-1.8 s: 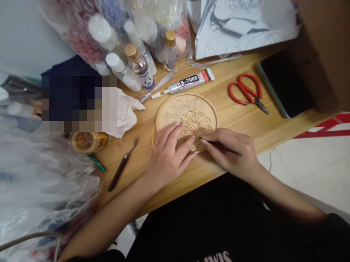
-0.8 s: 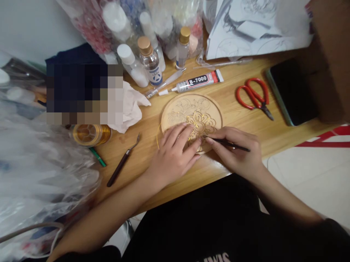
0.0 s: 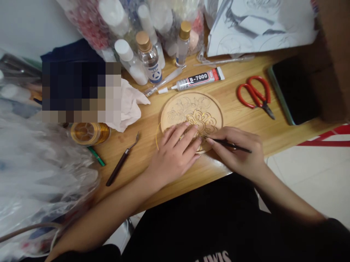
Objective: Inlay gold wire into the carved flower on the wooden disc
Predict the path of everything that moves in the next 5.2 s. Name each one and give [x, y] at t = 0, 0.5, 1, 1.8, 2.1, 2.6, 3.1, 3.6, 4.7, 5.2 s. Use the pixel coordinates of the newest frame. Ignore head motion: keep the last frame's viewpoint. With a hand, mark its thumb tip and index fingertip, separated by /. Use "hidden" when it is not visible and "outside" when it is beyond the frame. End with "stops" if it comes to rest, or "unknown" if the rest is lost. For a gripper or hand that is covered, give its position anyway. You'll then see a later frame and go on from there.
black tweezers: [229, 144] [229, 145] [227, 146] [226, 148] [225, 148] [225, 149] [240, 137] [260, 129] [219, 119] [218, 121]
thin gold wire: [157, 135] [157, 137] [157, 134] [157, 132] [158, 132] [158, 132] [159, 129] [159, 127] [161, 123] [162, 124]
right hand: [210, 142]/[209, 143] [210, 142]/[209, 143] [210, 142]/[208, 142] [210, 144]/[207, 144] [208, 145]/[208, 145] [209, 145]/[208, 146] [214, 140]/[216, 137] [229, 124]/[222, 121] [197, 117]/[198, 114] [198, 117]/[199, 114]

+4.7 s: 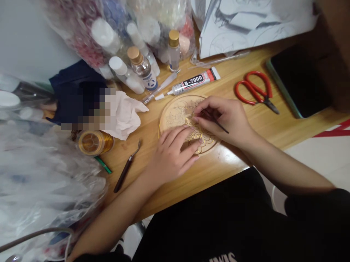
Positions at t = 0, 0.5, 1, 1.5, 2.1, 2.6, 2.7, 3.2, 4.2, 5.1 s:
black tweezers: [216, 121] [216, 122] [215, 121] [238, 136] [223, 133] [222, 135] [223, 136] [234, 140] [229, 139] [228, 142]
right hand: [194, 120]/[195, 117] [196, 120]/[196, 117] [194, 118]/[197, 115] [217, 144]/[209, 134] [208, 143]/[198, 142] [205, 142]/[198, 142] [204, 143]/[197, 142] [208, 144]/[202, 138] stops

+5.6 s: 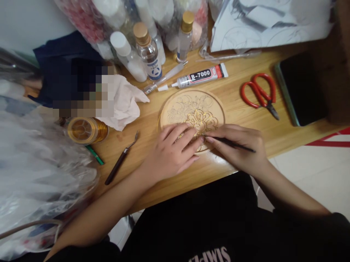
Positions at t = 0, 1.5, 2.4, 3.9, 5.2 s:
black tweezers: [230, 143] [231, 143] [231, 140] [252, 132] [236, 118]
red-handled scissors: [261, 95] [261, 95] [261, 95] [261, 95] [286, 103]
thin gold wire: [159, 124] [159, 127] [159, 128] [158, 134] [157, 132]
right hand: [209, 141]/[205, 136] [208, 141]/[204, 137] [208, 141]/[204, 137] [225, 129]/[222, 123] [274, 98]/[275, 97]

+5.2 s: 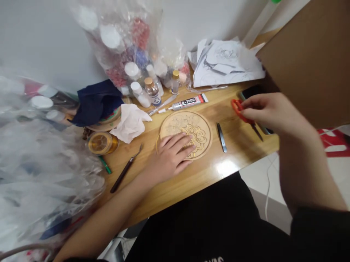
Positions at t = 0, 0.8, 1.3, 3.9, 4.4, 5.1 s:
red-handled scissors: [246, 116] [217, 141] [213, 141] [210, 135] [206, 133] [204, 132]
right hand: [239, 113]/[240, 113] [223, 146]/[215, 140] [220, 145]/[211, 140] [202, 131]/[196, 141] [210, 122]/[202, 132] [208, 114]/[203, 130]

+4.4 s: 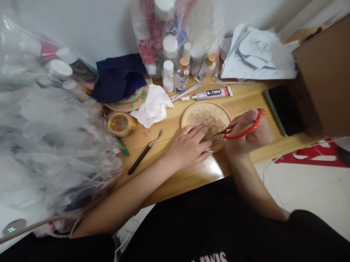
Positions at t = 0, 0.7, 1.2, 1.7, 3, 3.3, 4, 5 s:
red-handled scissors: [241, 127] [240, 124] [238, 122] hidden outside [336, 26] outside outside
thin gold wire: hidden hidden hidden hidden [276, 68] [266, 73] [267, 70] [311, 75]
left hand: [211, 152]/[212, 142] [210, 152]/[211, 143] [210, 152]/[211, 143] [213, 154]/[218, 145] [285, 69]/[290, 87] [272, 73]/[283, 84] [280, 65]/[283, 81] [314, 77]/[306, 99]
right hand: [249, 116]/[230, 125] [254, 107]/[233, 124] [253, 105]/[233, 124] unknown

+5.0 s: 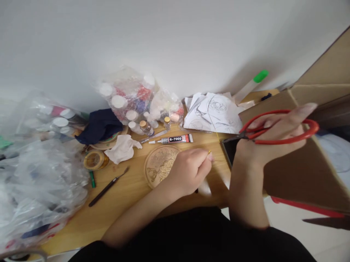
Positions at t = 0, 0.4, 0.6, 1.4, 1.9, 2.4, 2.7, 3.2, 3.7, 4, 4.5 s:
red-handled scissors: [273, 129] [227, 145] [227, 152] [210, 163] stops
thin gold wire: [212, 152] [186, 153] [187, 157] [180, 191] [176, 200] [176, 199] [179, 209] [181, 218] [184, 219] [185, 212] [186, 198]
left hand: [209, 156]/[212, 168] [182, 155]/[187, 169] [179, 158]/[184, 169] [181, 198]/[187, 212] [180, 207]/[186, 226] [181, 206]/[186, 226] [184, 218]/[187, 243] [187, 227]/[188, 259] [190, 225]/[192, 256] [190, 220]/[192, 246] [191, 203]/[191, 214]
right hand: [307, 105]/[262, 132] [230, 142]/[222, 143] [215, 144]/[220, 150] [180, 199]/[175, 197] [177, 204]/[177, 206] [177, 201]/[178, 204] [180, 210]/[178, 210] [184, 220]/[180, 224] [187, 220]/[184, 224] [187, 214]/[184, 217] [185, 204]/[187, 201]

